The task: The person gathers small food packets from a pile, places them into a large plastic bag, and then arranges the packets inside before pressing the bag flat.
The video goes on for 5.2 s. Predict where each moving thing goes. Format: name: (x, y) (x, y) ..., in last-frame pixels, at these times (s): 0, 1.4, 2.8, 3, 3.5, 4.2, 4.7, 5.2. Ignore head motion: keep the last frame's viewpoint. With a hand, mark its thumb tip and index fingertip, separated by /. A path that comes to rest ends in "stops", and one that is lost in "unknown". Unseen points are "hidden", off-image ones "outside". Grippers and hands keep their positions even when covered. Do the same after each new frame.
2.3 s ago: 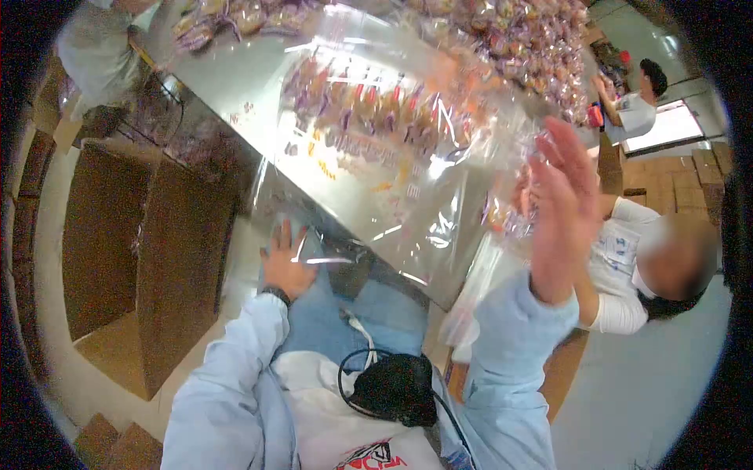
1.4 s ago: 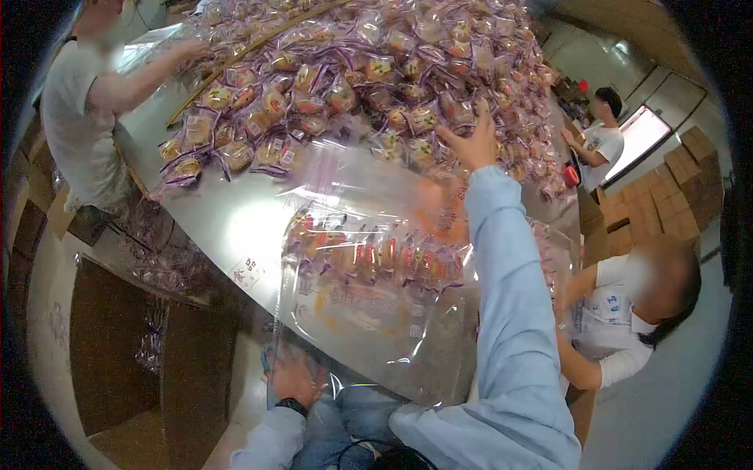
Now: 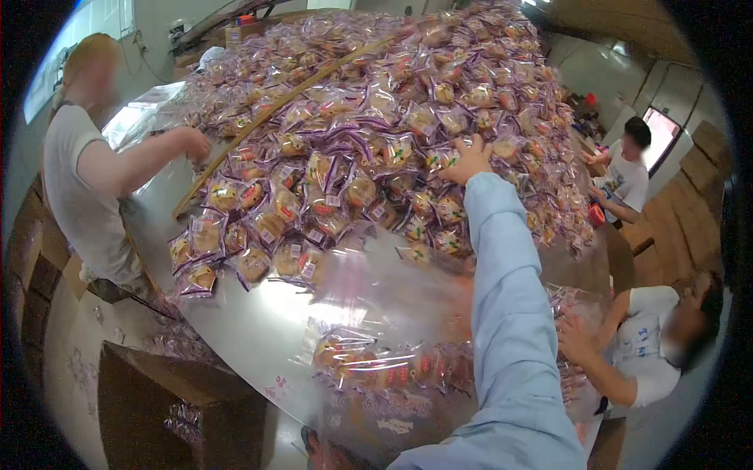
purple-edged food packet: hidden hidden hidden hidden (413, 169) (425, 173) (488, 207) hidden
left hand: (353, 444)/(337, 426) (361, 453)/(343, 432) (359, 434)/(344, 414) stops
right hand: (439, 176)/(454, 142) (406, 210)/(430, 160) (427, 211)/(432, 163) (395, 234)/(402, 180) (389, 196)/(384, 174) (388, 206)/(403, 174) (469, 230)/(490, 191) (419, 242)/(446, 187)

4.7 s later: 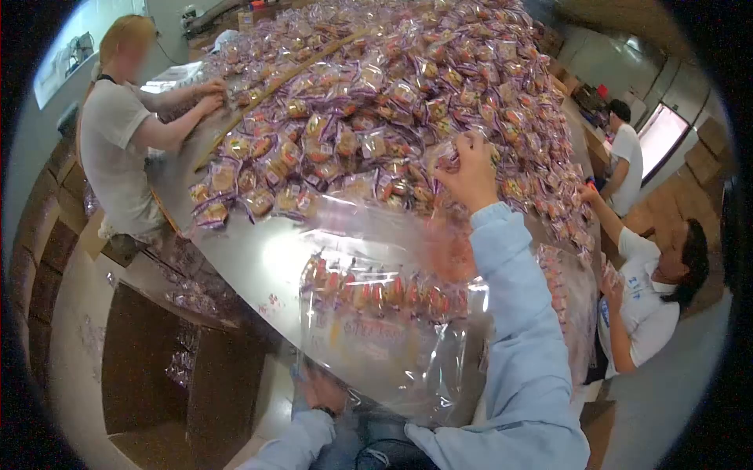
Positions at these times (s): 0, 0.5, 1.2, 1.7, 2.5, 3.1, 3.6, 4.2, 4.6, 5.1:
large clear plastic bag: (386, 329) (386, 329) (386, 329) (386, 329) (386, 329) (376, 346) (389, 350) (392, 352) (386, 355) (384, 357)
bunch of purple-edged food packets: hidden hidden hidden hidden (508, 386) (471, 449) (415, 451) (400, 386) (398, 394) (406, 382)
purple-edged food packet: hidden (398, 146) (398, 160) (452, 159) (523, 382) hidden hidden hidden hidden hidden
left hand: (348, 378)/(335, 356) (344, 387)/(332, 369) (342, 380)/(327, 358) (345, 382)/(328, 357) (297, 418)/(282, 405) (362, 394)/(363, 387) (373, 399)/(374, 388) (363, 416)/(362, 407) (357, 427)/(353, 422) (361, 426)/(361, 424)
right hand: (435, 169)/(452, 138) (398, 184)/(421, 140) (384, 197)/(390, 166) (449, 185)/(466, 146) (515, 384)/(528, 365) (503, 449)/(486, 420) (401, 456)/(411, 442) (393, 373)/(411, 335) (387, 394)/(399, 369) (380, 422)/(376, 404)

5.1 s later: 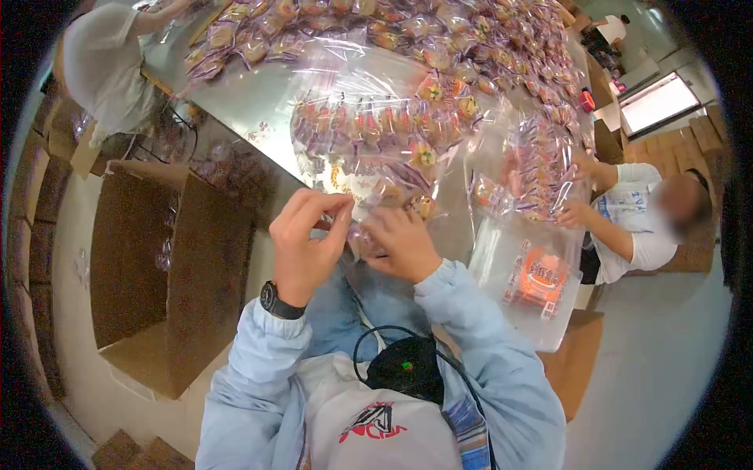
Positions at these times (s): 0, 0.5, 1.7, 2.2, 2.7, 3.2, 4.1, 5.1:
bunch of purple-edged food packets: (398, 194) (393, 186) (390, 193) (385, 189) (384, 189) (376, 187) (374, 181) (378, 188)
left hand: (348, 208)/(347, 201) (372, 244)/(371, 229) (376, 246)/(379, 234) (353, 251)/(318, 216) (325, 235)/(310, 202) (315, 250)/(313, 213) (322, 246)/(318, 243) (313, 253)/(310, 249)
right hand: (370, 249)/(365, 218) (377, 207)/(397, 162) (370, 197)/(369, 162) (374, 207)/(383, 186) (346, 214)/(339, 176) (320, 207)/(324, 171) (317, 194)/(317, 172) (388, 222)/(409, 190)

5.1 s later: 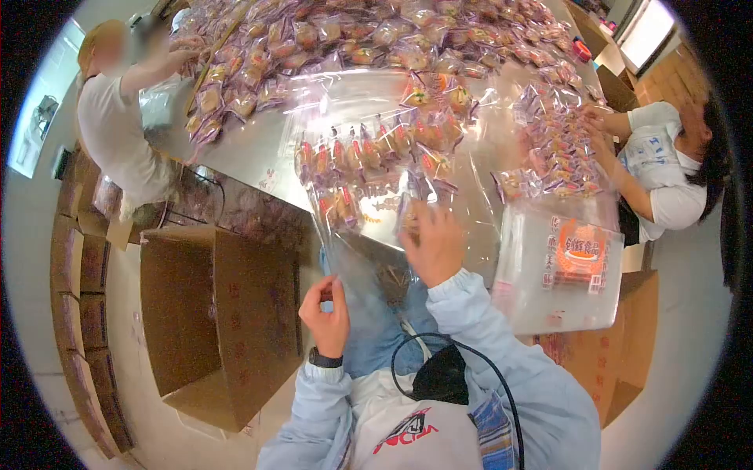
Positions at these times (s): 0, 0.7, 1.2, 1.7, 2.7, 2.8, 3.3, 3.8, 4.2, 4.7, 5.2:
bunch of purple-edged food packets: (386, 206) (373, 202) (368, 199) (372, 205) (370, 199) (368, 199) (368, 193) (366, 193) (364, 196) (359, 199) (355, 198)
left hand: (337, 281)/(334, 277) (341, 284)/(339, 279) (340, 285)/(337, 278) (340, 284)/(339, 277) (344, 286)/(334, 273) (345, 286)/(335, 275) (346, 283)/(336, 271) (345, 283)/(337, 274) (346, 283)/(338, 275) (347, 283)/(339, 275) (371, 311)/(362, 299)
right hand: (404, 236)/(416, 199) (386, 224)/(395, 196) (359, 220)/(373, 197) (357, 221)/(362, 215) (329, 223)/(322, 202) (333, 223)/(326, 199) (352, 218)/(346, 197) (349, 222)/(337, 198) (367, 214)/(366, 184) (365, 212)/(361, 186) (350, 212)/(360, 193)

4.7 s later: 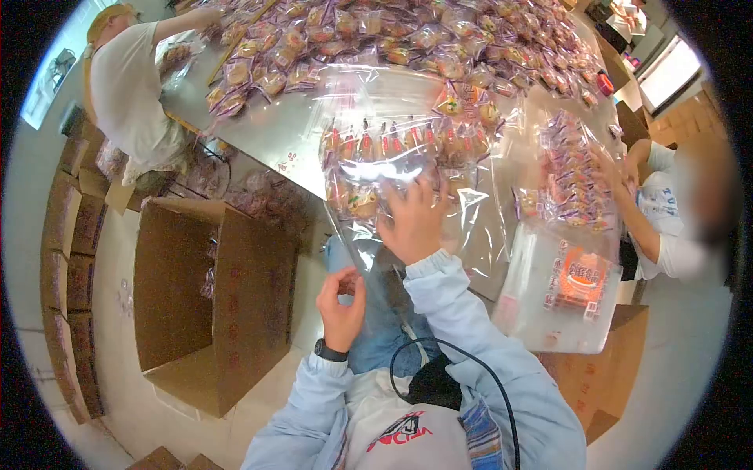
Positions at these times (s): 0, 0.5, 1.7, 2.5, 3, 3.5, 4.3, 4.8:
left hand: (360, 280)/(353, 270) (383, 310)/(378, 298) (355, 212)/(355, 217) (390, 214)/(369, 205) (393, 215)/(371, 204) (405, 215)/(392, 201) (407, 198)/(392, 208) (412, 200)/(399, 212)
right hand: (388, 211)/(388, 185) (372, 209)/(385, 191) (384, 210)/(393, 188) (411, 223)/(433, 184) (404, 216)/(428, 192) (423, 218)/(429, 197) (431, 197)/(449, 180) (422, 214)/(438, 182)

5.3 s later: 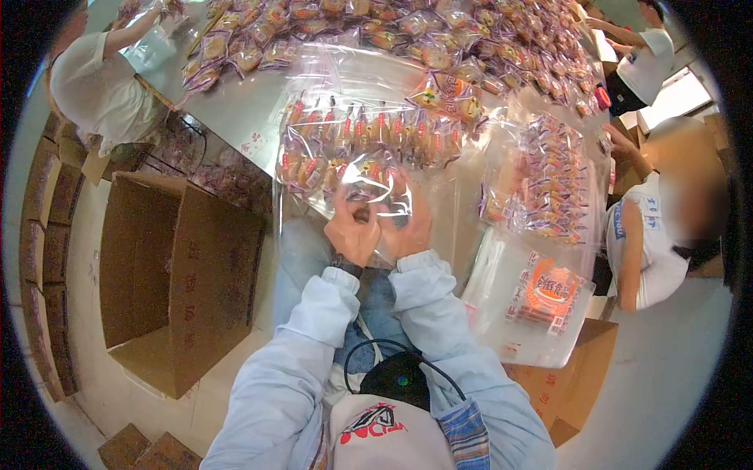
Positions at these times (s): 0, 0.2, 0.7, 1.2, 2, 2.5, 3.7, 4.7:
bunch of purple-edged food packets: (346, 179) (345, 177) (347, 177) (348, 177) (349, 179) (343, 178) (341, 180) (328, 176)
left hand: (373, 199)/(355, 190) (359, 205)/(346, 191) (363, 209)/(355, 183) (349, 214)/(330, 195) (320, 199)/(301, 177) (310, 194)/(300, 190) (373, 226)/(377, 205) (383, 188)/(383, 172)
right hand: (383, 202)/(400, 174) (390, 199)/(402, 178) (385, 204)/(386, 180) (385, 205)/(401, 174) (389, 202)/(403, 173) (384, 203)/(390, 176) (382, 205)/(395, 177) (490, 212)/(505, 193)

